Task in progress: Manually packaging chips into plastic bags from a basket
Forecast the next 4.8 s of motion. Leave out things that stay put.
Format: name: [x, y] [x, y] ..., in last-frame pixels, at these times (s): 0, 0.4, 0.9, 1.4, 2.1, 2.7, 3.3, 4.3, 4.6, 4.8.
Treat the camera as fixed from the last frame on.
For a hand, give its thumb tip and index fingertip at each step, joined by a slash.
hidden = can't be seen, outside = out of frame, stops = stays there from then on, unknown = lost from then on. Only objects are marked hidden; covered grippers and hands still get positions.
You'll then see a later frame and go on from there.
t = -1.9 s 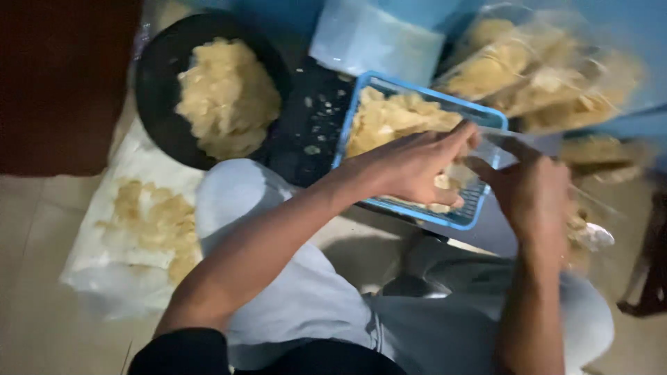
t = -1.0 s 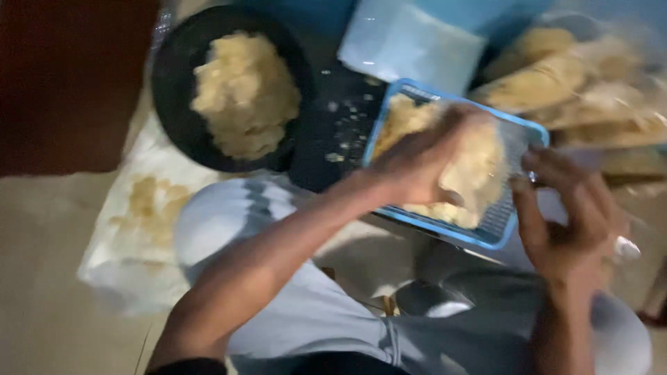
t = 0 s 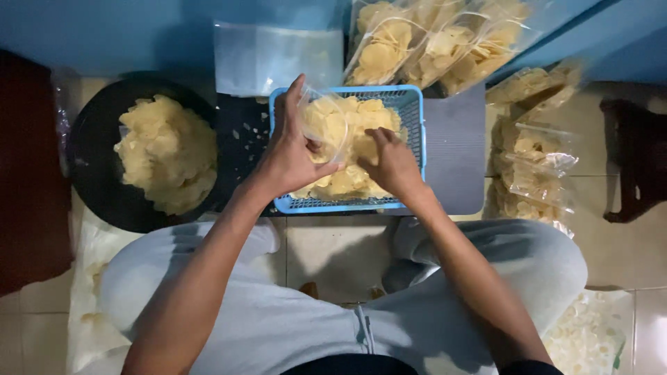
clear plastic zip bag: [325, 127] [335, 120] [351, 128] [359, 122] [356, 121] [329, 118] [333, 119] [331, 111] [323, 107] [356, 137]
handful of yellow chips: hidden hidden [411, 100] [403, 82] hidden hidden hidden hidden hidden hidden
handful of yellow chips: hidden hidden hidden hidden hidden hidden hidden [382, 150] [413, 136] [423, 121]
left hand: [344, 172]/[304, 74] [355, 157]/[315, 73] [364, 165]/[332, 87] [369, 159]/[342, 77] [379, 156]/[333, 73] [352, 142]/[301, 81] [360, 148]/[310, 80] [357, 138]/[304, 69] [355, 136]/[292, 73] [374, 170]/[337, 102]
right hand: [358, 160]/[364, 133] [365, 164]/[360, 155] [407, 117]/[418, 94] [401, 91]/[405, 73] [404, 95]/[390, 82] [362, 156]/[375, 128] [349, 183]/[351, 161] [372, 157]/[382, 138] [414, 135]/[421, 117] [423, 121]/[435, 106]

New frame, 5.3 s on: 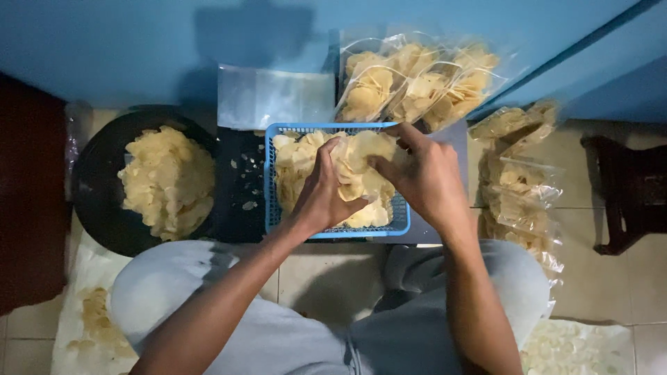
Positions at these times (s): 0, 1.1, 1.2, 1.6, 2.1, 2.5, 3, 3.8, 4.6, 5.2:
clear plastic zip bag: [360, 169] [359, 169] [359, 171] [366, 168] [371, 180] [373, 181] [373, 182] [376, 181] [354, 159] [303, 125]
left hand: [369, 193]/[341, 133] [381, 205]/[333, 122] [376, 204]/[335, 126] [360, 210]/[336, 144] [361, 218]/[344, 156] [359, 218]/[346, 157] [359, 219]/[344, 156] [362, 212]/[347, 167] [362, 186]/[349, 106] [325, 146]/[278, 87]
right hand: [374, 163]/[381, 137] [386, 156]/[372, 153] [385, 167]/[375, 163] [400, 175]/[393, 169] [400, 189]/[391, 187] [402, 192]/[398, 199] [409, 195]/[394, 198] [391, 204]/[388, 202] [365, 165]/[366, 171] [306, 226]/[302, 178]

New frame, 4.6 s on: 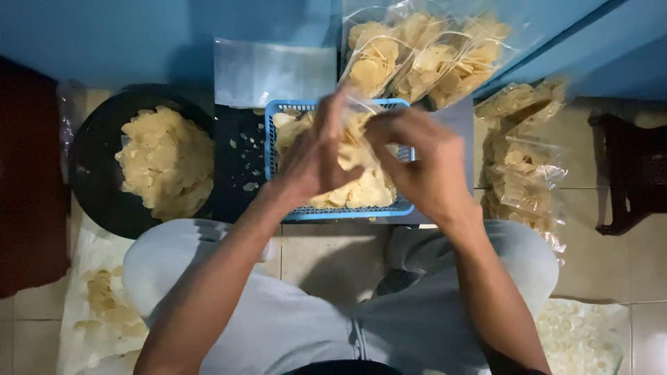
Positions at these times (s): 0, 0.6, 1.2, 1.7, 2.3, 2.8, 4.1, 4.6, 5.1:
clear plastic zip bag: [356, 135] [302, 100] [299, 94] [327, 119] [336, 131] [347, 135] [347, 136] [339, 132] [340, 132]
left hand: [365, 164]/[350, 78] [325, 122]/[274, 57] [330, 116]/[258, 48] [340, 152]/[304, 70] [344, 158]/[320, 84] [351, 167]/[329, 90] [359, 167]/[328, 90] [351, 157]/[319, 89] [350, 161]/[321, 91]
right hand: [367, 141]/[369, 147] [307, 207]/[302, 158] [332, 168]/[307, 156] [393, 166]/[382, 153] [359, 158]/[367, 156] [402, 121]/[401, 98] [356, 162]/[345, 158] [396, 146]/[397, 146] [379, 163]/[387, 159]

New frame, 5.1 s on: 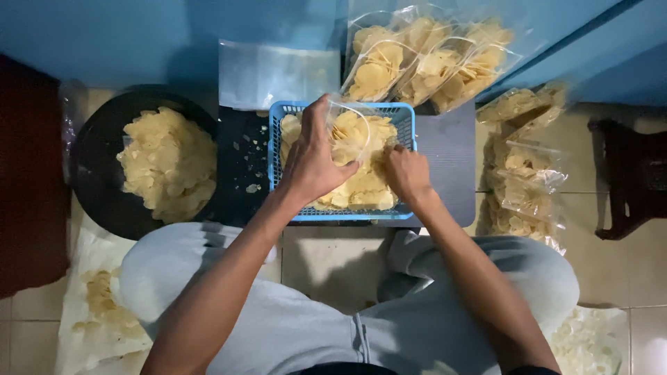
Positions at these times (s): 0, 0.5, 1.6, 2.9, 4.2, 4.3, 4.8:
handful of yellow chips: hidden hidden hidden [393, 163] [375, 112] [377, 114] hidden
left hand: [357, 162]/[330, 93] [363, 163]/[340, 94] [362, 163]/[333, 92] [365, 163]/[330, 94] [372, 171]/[343, 104] stops
right hand: [384, 165]/[391, 161] [407, 105]/[412, 92] [413, 118]/[412, 120] [389, 164]/[394, 156] [395, 116]/[393, 107] [398, 118]/[397, 107] [373, 139]/[362, 138]

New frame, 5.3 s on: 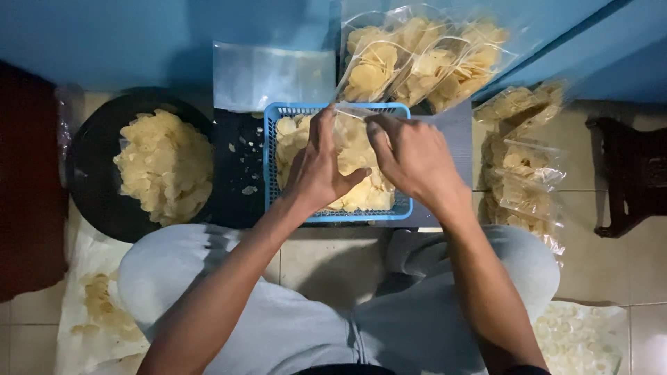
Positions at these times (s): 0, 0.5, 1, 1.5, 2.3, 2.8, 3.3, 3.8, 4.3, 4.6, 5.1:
clear plastic zip bag: [352, 138] [341, 131] [337, 134] [335, 133] [340, 135] [341, 133] [351, 134] [347, 135] [351, 141] [357, 138] [370, 143]
handful of yellow chips: hidden hidden hidden hidden hidden [383, 127] [364, 122] hidden hidden hidden hidden
left hand: [364, 171]/[336, 104] [353, 163]/[316, 92] [348, 161]/[317, 93] [346, 163]/[315, 93] [348, 161]/[319, 94] [352, 164]/[320, 94] [355, 167]/[325, 96] [353, 165]/[319, 94] [355, 193]/[319, 107] [366, 183]/[331, 102] [354, 167]/[342, 113]
right hand: [371, 131]/[367, 127] [420, 85]/[401, 99] [366, 157]/[381, 145] [374, 148]/[378, 145] [361, 182]/[361, 170] [404, 137]/[401, 126] [374, 120]/[387, 116] [372, 119]/[365, 112] [375, 128]/[364, 129] [376, 148]/[376, 155] [376, 181]/[381, 159]

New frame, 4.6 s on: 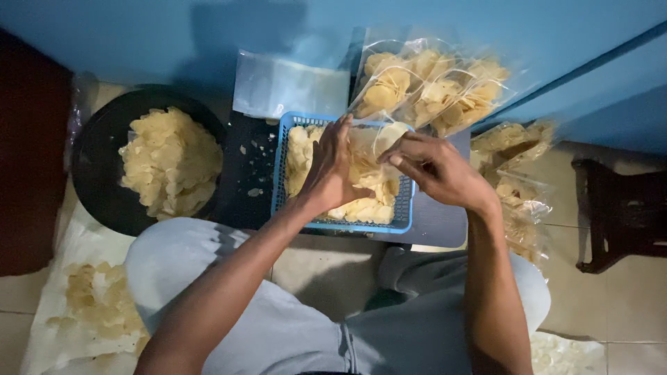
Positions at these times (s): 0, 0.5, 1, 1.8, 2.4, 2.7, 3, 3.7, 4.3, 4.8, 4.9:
clear plastic zip bag: [370, 149] [381, 155] [376, 151] [361, 136] [358, 140] [357, 137] [364, 140] [375, 148] [375, 154] [365, 151] [356, 151]
handful of yellow chips: hidden hidden hidden hidden hidden [397, 146] [452, 113] [376, 146] hidden hidden hidden
left hand: [372, 194]/[348, 115] [360, 178]/[358, 125] [357, 182]/[358, 124] [357, 171]/[329, 108] [359, 172]/[328, 112] [352, 177]/[328, 112] [358, 179]/[334, 115] [364, 183]/[351, 121] [375, 197]/[351, 126] [364, 176]/[336, 109] [361, 178]/[329, 109]
right hand: [390, 159]/[389, 165] [387, 189]/[393, 169] [379, 189]/[378, 149] [451, 106]/[426, 117] [375, 172]/[382, 171] [401, 153]/[406, 151] [454, 111]/[455, 121] [407, 129]/[414, 159] [380, 165]/[372, 161] [402, 139]/[396, 144] [402, 147]/[400, 160]

